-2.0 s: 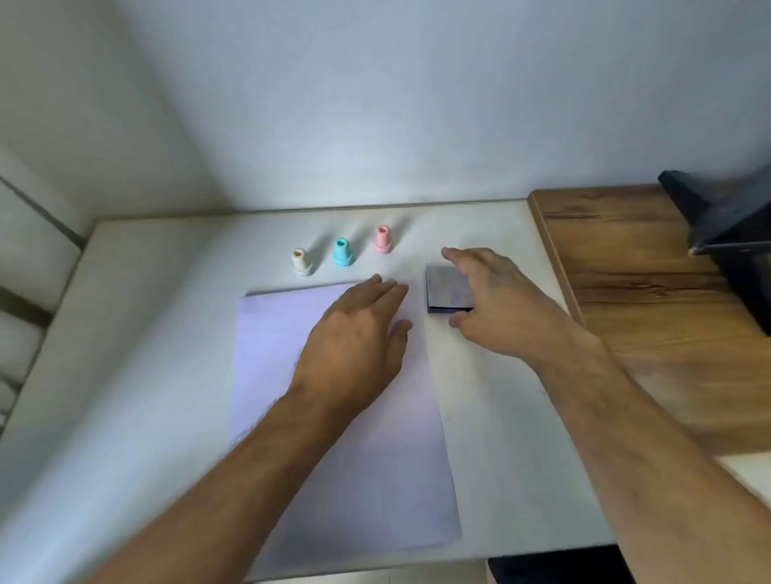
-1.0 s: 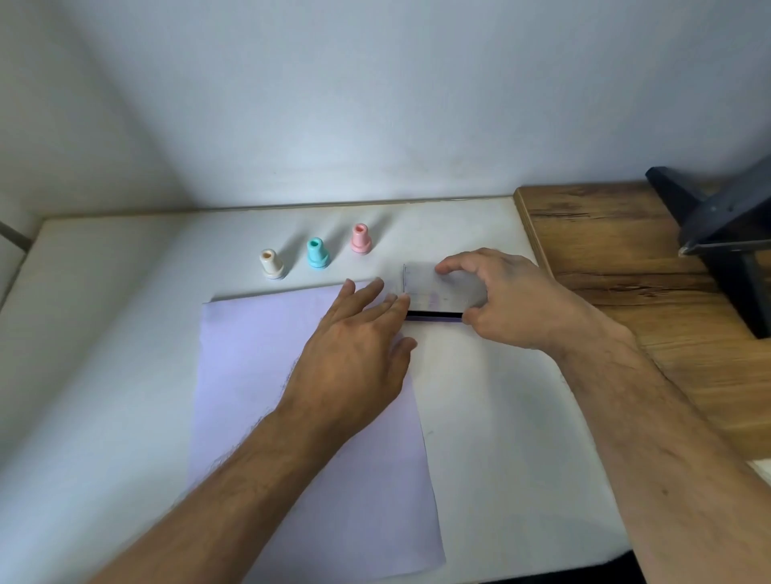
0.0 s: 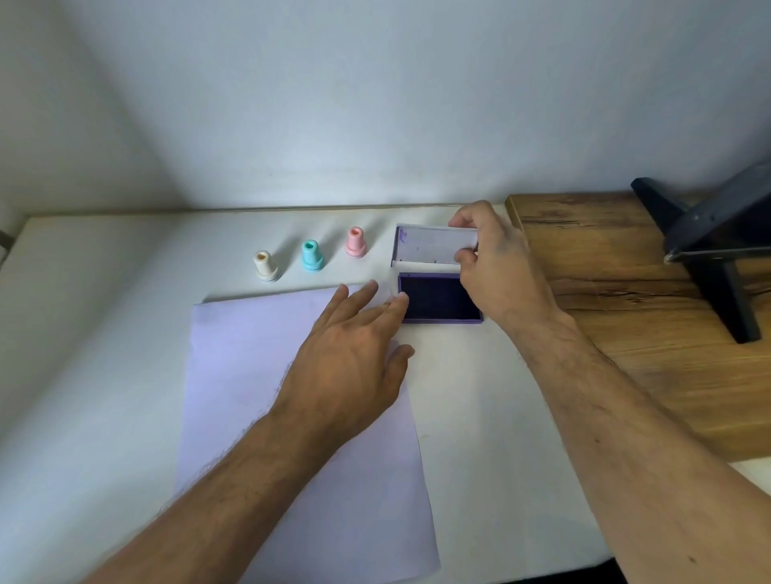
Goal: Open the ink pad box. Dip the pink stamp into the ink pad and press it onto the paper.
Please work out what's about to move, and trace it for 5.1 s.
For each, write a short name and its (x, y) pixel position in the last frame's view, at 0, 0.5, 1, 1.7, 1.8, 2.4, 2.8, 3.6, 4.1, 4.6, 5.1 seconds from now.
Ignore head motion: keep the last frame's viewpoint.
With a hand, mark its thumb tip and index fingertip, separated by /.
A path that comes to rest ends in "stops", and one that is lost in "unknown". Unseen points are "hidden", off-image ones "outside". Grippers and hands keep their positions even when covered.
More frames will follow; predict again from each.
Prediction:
pink stamp: (355, 241) (355, 241) (355, 241) (355, 241) (355, 241) (351, 247) (333, 291) (323, 281) (322, 286) (327, 283) (321, 289)
pink stamp cap with yellow sticker: (355, 252) (355, 252) (355, 252) (345, 254) (343, 254) (333, 257) (312, 298) (299, 280) (300, 285) (219, 266) (149, 319)
left hand: (412, 340)/(409, 284) (414, 348)/(411, 290) (416, 341)/(393, 275) (363, 311)/(342, 249) (349, 306)/(336, 254) (299, 272)/(287, 215) (316, 327)/(303, 278) (311, 300)/(299, 254) (311, 301)/(300, 267) (233, 282)/(225, 245) (163, 320)/(149, 297)
right hand: (468, 251)/(455, 223) (473, 244)/(468, 210) (463, 240)/(467, 214) (378, 265)/(348, 210) (374, 267)/(341, 220) (330, 240)/(339, 230) (316, 291)/(334, 279) (323, 279)/(304, 275) (320, 282)/(305, 284) (325, 281)/(315, 275) (315, 289)/(306, 283)

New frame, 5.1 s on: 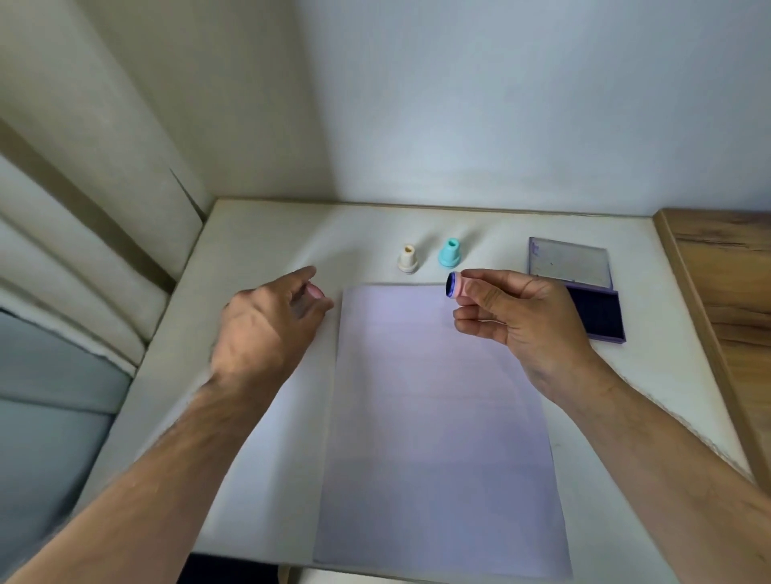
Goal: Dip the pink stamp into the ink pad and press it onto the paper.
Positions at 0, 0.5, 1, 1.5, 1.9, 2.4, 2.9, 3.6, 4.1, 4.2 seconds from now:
pink stamp: (459, 285) (460, 282) (512, 274) (569, 299) (559, 301) (559, 301) (558, 302) (494, 269) (421, 272) (408, 270)
pink stamp cap with yellow sticker: (312, 293) (326, 304) stops
left hand: (327, 296)/(315, 275) (330, 303)/(321, 280) (445, 302)/(436, 278) (515, 345)/(506, 302) (501, 345)/(498, 309) (474, 325)/(483, 295) (466, 316)/(475, 286) (407, 294)/(420, 258) (355, 328)/(360, 311) (359, 330)/(359, 308)
right hand: (468, 285)/(460, 278) (470, 281)/(462, 274) (520, 269)/(523, 256) (564, 292)/(572, 279) (573, 291)/(559, 288) (575, 289)/(566, 294) (565, 296)/(564, 292) (502, 264)/(502, 243) (427, 281)/(409, 260) (413, 279)/(398, 256)

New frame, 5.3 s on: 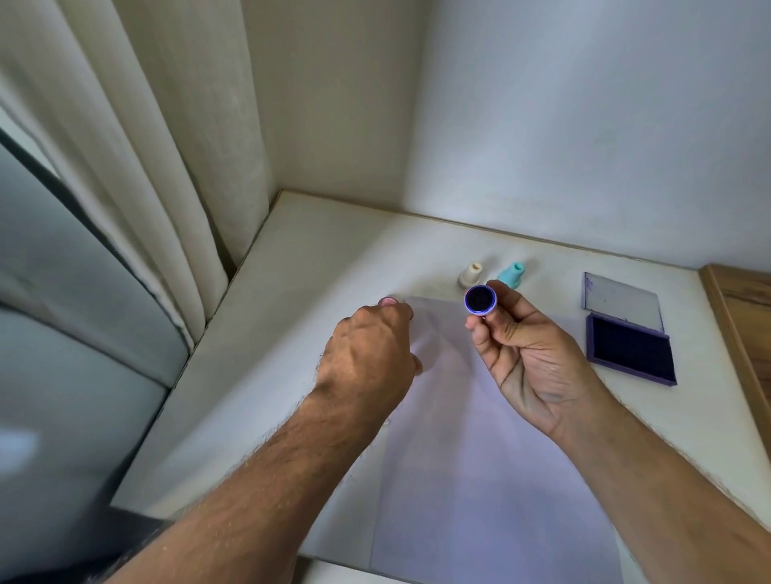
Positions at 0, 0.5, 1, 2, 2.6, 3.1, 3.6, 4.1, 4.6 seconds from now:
pink stamp: (481, 300) (459, 301) (423, 303) (418, 305) (418, 306) (427, 293) (483, 326) (477, 294) (474, 297)
pink stamp cap with yellow sticker: (389, 301) (389, 301) (389, 301) (389, 301) (389, 301) (389, 301) (389, 301) (389, 301) (394, 272)
left hand: (415, 351)/(402, 315) (413, 354)/(406, 320) (408, 342)/(401, 309) (407, 347)/(403, 322) (398, 337)/(401, 321) (408, 353)/(401, 317) (419, 328)/(410, 307) (393, 317)/(385, 282) (400, 271)/(410, 260)
right hand: (485, 317)/(479, 288) (469, 298)/(461, 281) (433, 297)/(422, 279) (420, 290)/(422, 286) (418, 294)/(424, 287) (424, 291)/(431, 275) (489, 334)/(490, 323) (485, 305)/(485, 295) (479, 308)/(480, 299)

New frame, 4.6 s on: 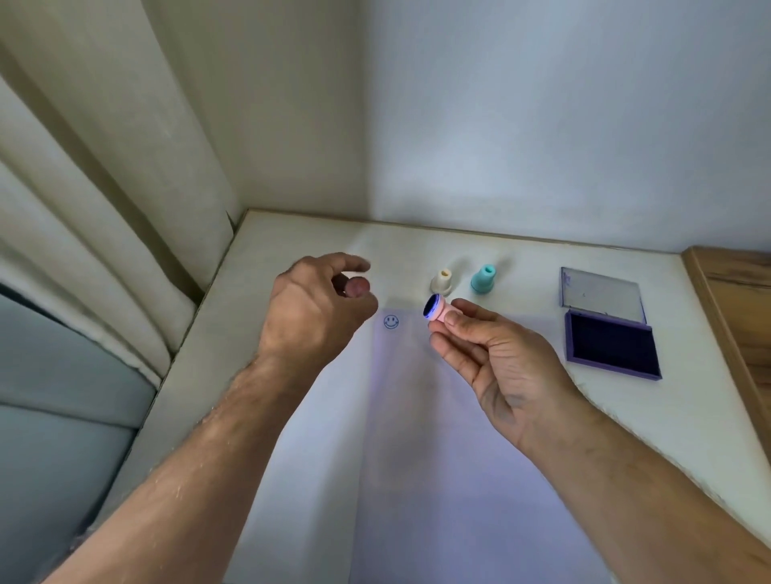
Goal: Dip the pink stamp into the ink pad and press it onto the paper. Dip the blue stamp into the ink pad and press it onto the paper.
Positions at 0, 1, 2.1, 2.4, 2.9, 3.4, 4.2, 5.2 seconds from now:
pink stamp: (438, 308) (436, 285) (454, 286) (476, 274) (532, 273) (525, 280) stops
pink stamp cap with yellow sticker: (357, 288) (413, 281) (440, 275) (465, 260) (525, 277) (520, 290) stops
blue stamp: (484, 278) (484, 278) (484, 278) (484, 278) (484, 278) (484, 278) (491, 313) (504, 298)
blue stamp cap with yellow sticker: (481, 287) (481, 287) (481, 287) (481, 287) (481, 287) (481, 287) (474, 310) (487, 293)
left hand: (363, 286)/(373, 273) (408, 267)/(414, 274) (445, 291)/(438, 248) (472, 282)/(451, 222) (451, 278)/(439, 252) (446, 280)/(438, 258) (473, 323)/(465, 266) (504, 315)/(501, 266)
right hand: (444, 319)/(446, 309) (436, 292)/(444, 277) (469, 285)/(448, 287) (485, 275)/(472, 273) (534, 267)/(538, 256) (526, 273)/(531, 252) (496, 316)/(502, 292) (505, 303)/(495, 292)

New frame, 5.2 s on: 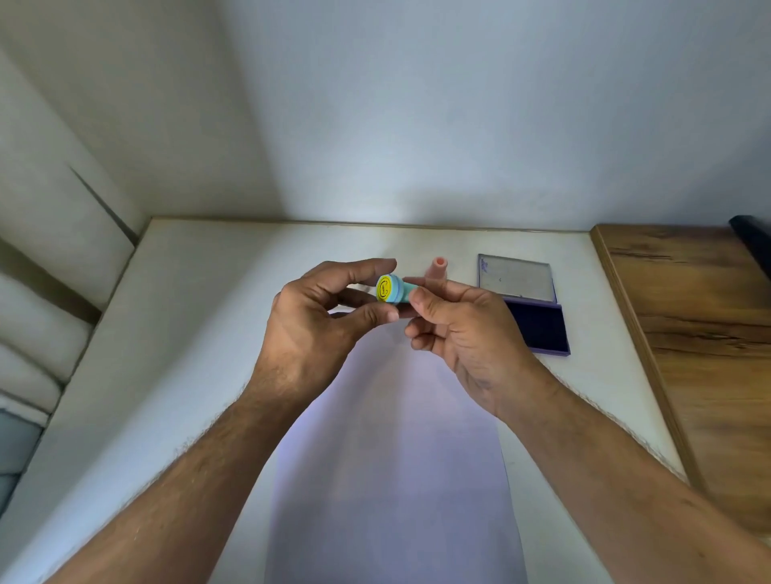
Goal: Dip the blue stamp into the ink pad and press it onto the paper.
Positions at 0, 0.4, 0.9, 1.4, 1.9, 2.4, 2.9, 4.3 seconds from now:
blue stamp: (405, 291) (397, 294) (404, 291) (412, 278) (512, 292) (497, 314) (502, 315) (503, 316)
blue stamp cap with yellow sticker: (388, 288) (379, 290) (378, 282) (371, 270) (393, 285) (398, 296) (393, 295) (404, 315)
left hand: (400, 309)/(394, 260) (392, 308)/(383, 272) (388, 297)/(378, 264) (378, 287)/(371, 251) (397, 304)/(397, 268) (403, 312)/(403, 280) (397, 312)/(397, 281) (406, 332)/(406, 298)
right hand: (411, 296)/(399, 286) (403, 296)/(395, 283) (407, 297)/(401, 280) (423, 293)/(416, 265) (521, 287)/(508, 273) (510, 306)/(500, 291) (494, 307)/(499, 297) (494, 315)/(497, 301)

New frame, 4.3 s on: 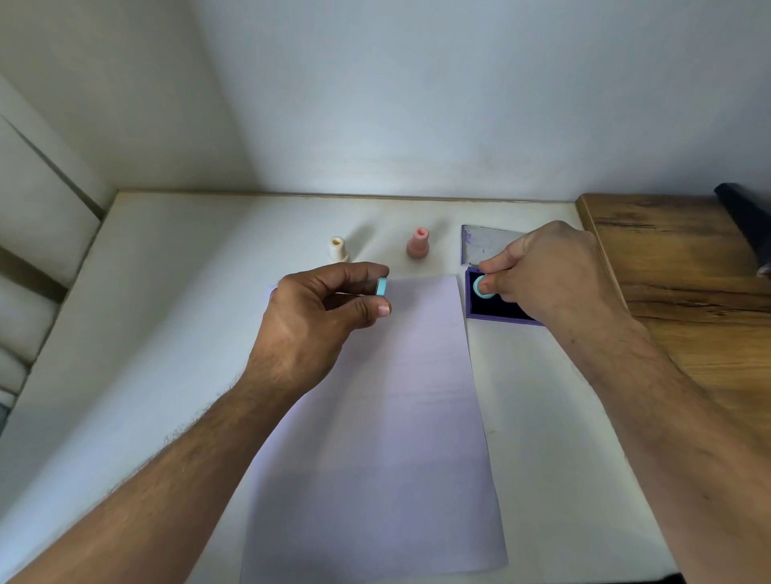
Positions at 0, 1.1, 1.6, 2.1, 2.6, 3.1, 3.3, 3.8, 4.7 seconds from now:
blue stamp: (484, 287) (332, 258) (318, 270) (307, 280) (307, 294) stops
blue stamp cap with yellow sticker: (381, 287) (254, 285) (262, 298) (271, 311) (272, 312) (274, 311) (275, 310) (279, 313) (284, 313)
left hand: (383, 304)/(383, 268) (268, 298)/(261, 275) (269, 309)/(266, 285) (274, 325)/(280, 302) (274, 326)/(280, 300) (277, 325)/(282, 298) (275, 326)/(280, 299) (278, 329)/(283, 300) (287, 327)/(286, 300)
right hand: (475, 287)/(479, 272) (345, 265)/(328, 253) (331, 276)/(316, 257) (306, 277)/(307, 255) (304, 292)/(303, 266) (313, 289)/(306, 277) (309, 292)/(309, 272) (303, 293)/(314, 277) (309, 290)/(304, 271)

